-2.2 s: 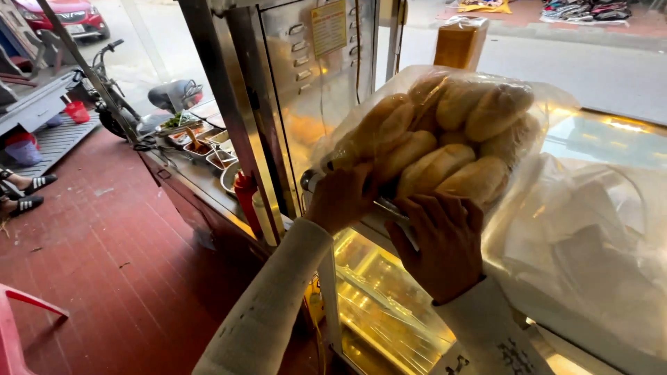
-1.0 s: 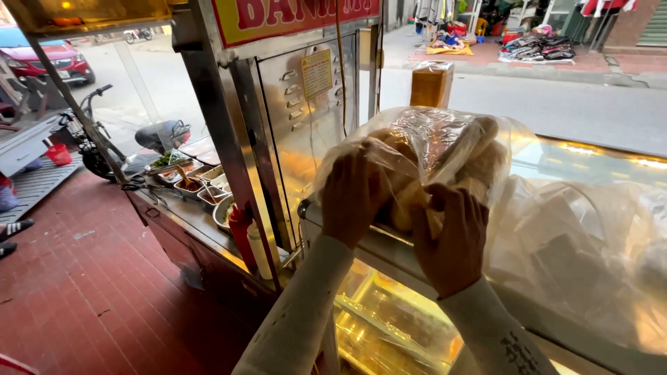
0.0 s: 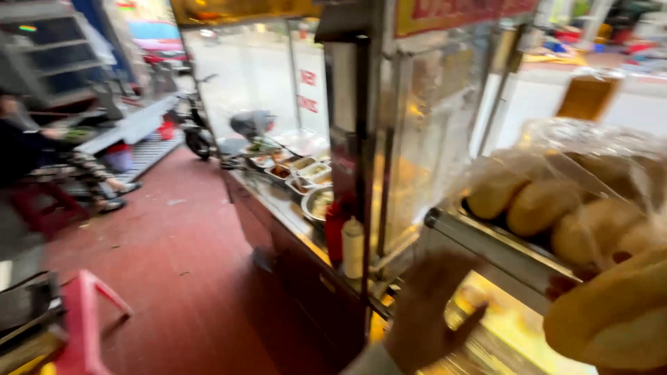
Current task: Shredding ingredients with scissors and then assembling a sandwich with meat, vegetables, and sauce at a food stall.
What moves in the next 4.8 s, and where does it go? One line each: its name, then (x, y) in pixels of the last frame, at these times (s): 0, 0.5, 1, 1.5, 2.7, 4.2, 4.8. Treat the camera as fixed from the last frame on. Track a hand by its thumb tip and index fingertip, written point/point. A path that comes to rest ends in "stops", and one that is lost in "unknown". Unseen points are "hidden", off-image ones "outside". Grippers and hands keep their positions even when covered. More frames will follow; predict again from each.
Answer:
bread roll: (615, 318) outside (666, 324) (618, 296) (264, 301) (265, 171) (238, 175)
clear plastic bread bag: (563, 193) (583, 201) (561, 196) (574, 191) hidden hidden hidden
left hand: (484, 300)/(483, 263) (486, 201)/(497, 155) (416, 228)/(434, 220) (434, 228)/(430, 231) (276, 284)/(260, 289) (215, 176)/(222, 173) (236, 167)/(241, 164)
right hand: (661, 301)/(620, 268) outside outside/(644, 261) outside/(640, 255) (291, 309)/(280, 309) (269, 161)/(270, 170) (244, 166)/(241, 177)

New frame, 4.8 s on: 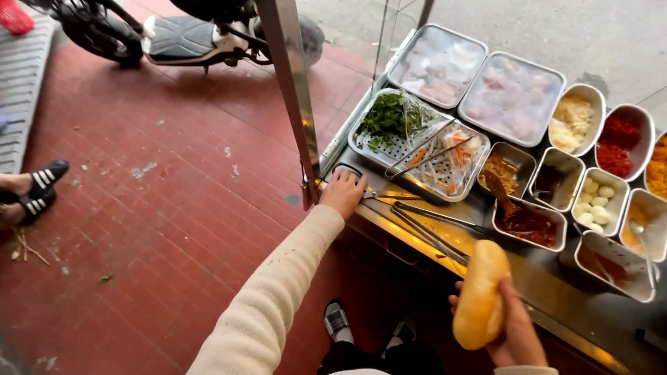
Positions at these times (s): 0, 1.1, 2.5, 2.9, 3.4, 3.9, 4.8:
bread roll: (480, 295) (431, 189) (439, 197) (443, 205) (442, 217) (435, 226) (478, 238)
black-handled scissors: (367, 194) (386, 267) (421, 283) (429, 280) (431, 278) (432, 270) (343, 270)
left hand: (358, 193)/(366, 182) (406, 293)/(391, 289) (429, 307)/(431, 303) (427, 308)/(424, 314) (435, 292)/(427, 303) (441, 285)/(434, 294) (346, 294)/(345, 287)
right hand: (507, 281)/(468, 281) (457, 170)/(421, 173) (473, 176)/(437, 184) (479, 186)/(431, 194) (478, 205)/(434, 207) (465, 224)/(428, 230) (505, 210)/(482, 209)

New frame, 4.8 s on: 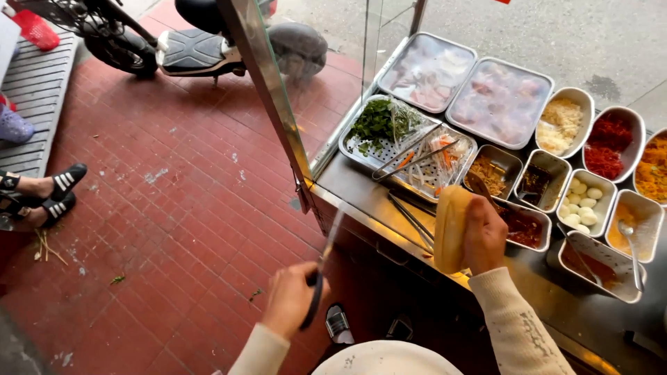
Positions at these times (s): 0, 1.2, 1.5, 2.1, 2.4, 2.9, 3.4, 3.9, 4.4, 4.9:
bread roll: (452, 229) (419, 257) (389, 236) (367, 238) (379, 242) (515, 259) outside outside outside outside
black-handled scissors: (324, 260) (354, 196) stops
left hand: (326, 283)/(326, 276) (421, 272)/(412, 213) (371, 256)/(373, 201) (349, 225)/(341, 205) (351, 221)/(349, 208) (491, 233)/(490, 210) outside outside outside outside
right hand: (475, 202)/(458, 202) (421, 242)/(450, 214) (383, 253)/(411, 204) (386, 249)/(397, 215) (402, 277)/(399, 225) (548, 266)/(531, 244) outside outside outside outside

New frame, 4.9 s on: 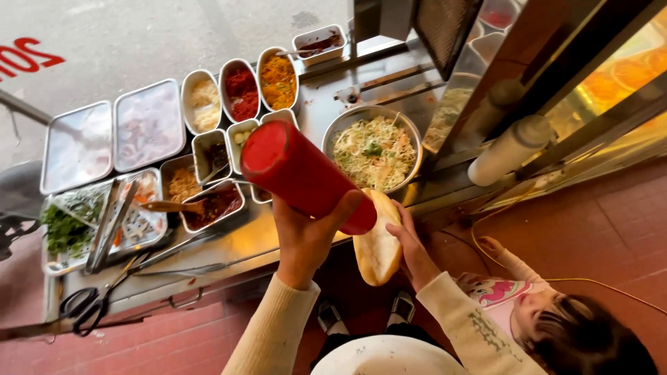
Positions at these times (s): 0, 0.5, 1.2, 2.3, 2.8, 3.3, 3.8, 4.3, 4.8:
bread roll: (377, 240) (352, 255) (367, 257) (522, 247) (342, 175) (262, 156) (252, 148) (233, 153) (217, 151)
red squeeze bottle: (307, 177) (286, 156) (275, 171) (458, 167) (458, 167) hidden hidden hidden hidden
metal tongs: (110, 225) (110, 225) (110, 225) (110, 225) (110, 225) (108, 215) (161, 143) (98, 36) (116, 38)
translucent plastic lid: (148, 125) (148, 125) (148, 125) (148, 125) (148, 125) (148, 125) (141, 120) (96, 40) (103, 46)
left hand: (361, 198)/(316, 164) (330, 171)/(291, 149) (313, 170)/(276, 160) (436, 189)/(455, 206) (131, 227)/(136, 223) (108, 241)/(92, 235) (148, 165)/(139, 152) (52, 46)/(52, 58) (73, 37)/(77, 32)
right hand: (387, 223)/(392, 199) (363, 238)/(359, 213) (379, 249)/(381, 216) (540, 253)/(528, 225) (356, 168)/(354, 141) (267, 145)/(273, 128) (257, 137)/(268, 120) (238, 142)/(251, 127) (219, 137)/(236, 124)

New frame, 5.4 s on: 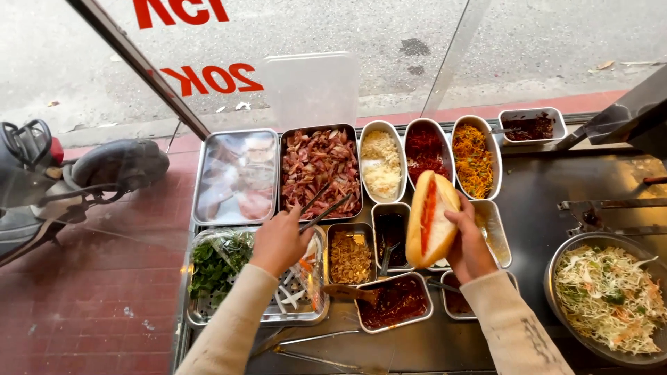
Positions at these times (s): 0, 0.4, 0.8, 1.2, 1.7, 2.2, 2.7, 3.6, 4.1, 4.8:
bread roll: (431, 219) (393, 193) (361, 176) (340, 191) (354, 187) (387, 189) (374, 186) (383, 192) (402, 194) (362, 193)
metal tongs: (321, 206) (323, 202) (299, 202) (326, 200) (308, 207) (316, 203) (305, 197) (325, 213) (310, 203) (321, 206)
left hand: (316, 234)/(303, 214) (314, 224)/(312, 210) (297, 231)/(295, 212) (323, 232)/(313, 213) (308, 237)/(298, 214) (312, 228)/(305, 213) (302, 225)/(300, 205) (314, 246)/(309, 211) (308, 213)/(308, 199) (311, 236)/(312, 212)
right hand: (446, 211)/(455, 190) (396, 177)/(412, 163) (357, 164)/(379, 148) (354, 182)/(362, 165) (363, 181)/(381, 165) (395, 181)/(414, 168) (376, 180)/(402, 165) (390, 196)/(403, 173) (414, 194)/(427, 175) (365, 199)/(384, 170)

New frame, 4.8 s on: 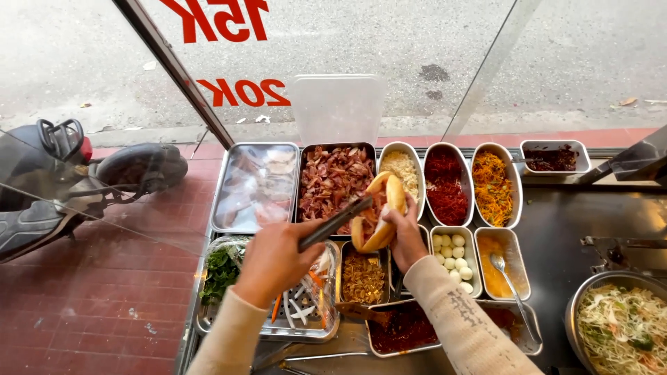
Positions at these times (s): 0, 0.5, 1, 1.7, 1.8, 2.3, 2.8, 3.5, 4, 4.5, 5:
bread roll: (377, 213) (392, 226) (412, 241) (417, 252) (420, 250) (434, 253) (437, 253) (424, 251) (436, 262) (444, 276) (459, 307)
metal tongs: (336, 223) (372, 233) (392, 247) (391, 268) (362, 269) (339, 227) (347, 226) (371, 270) (369, 279) (320, 235) (326, 295)
left hand: (324, 252)/(326, 228) (357, 268)/(355, 231) (376, 278)/(372, 246) (370, 296)/(370, 261) (354, 290)/(353, 254) (326, 252)/(325, 228) (339, 247)/(338, 232) (351, 288)/(360, 264) (370, 290)/(376, 255) (316, 262)/(303, 239) (321, 335)/(311, 297)
right hand: (380, 219)/(400, 192) (405, 234)/(410, 207) (423, 251)/(431, 220) (430, 262)/(431, 230) (432, 261)/(431, 226) (457, 259)/(445, 240) (457, 260)/(445, 242) (434, 262)/(436, 229) (469, 261)/(444, 243) (472, 279)/(454, 260) (496, 311)/(460, 276)

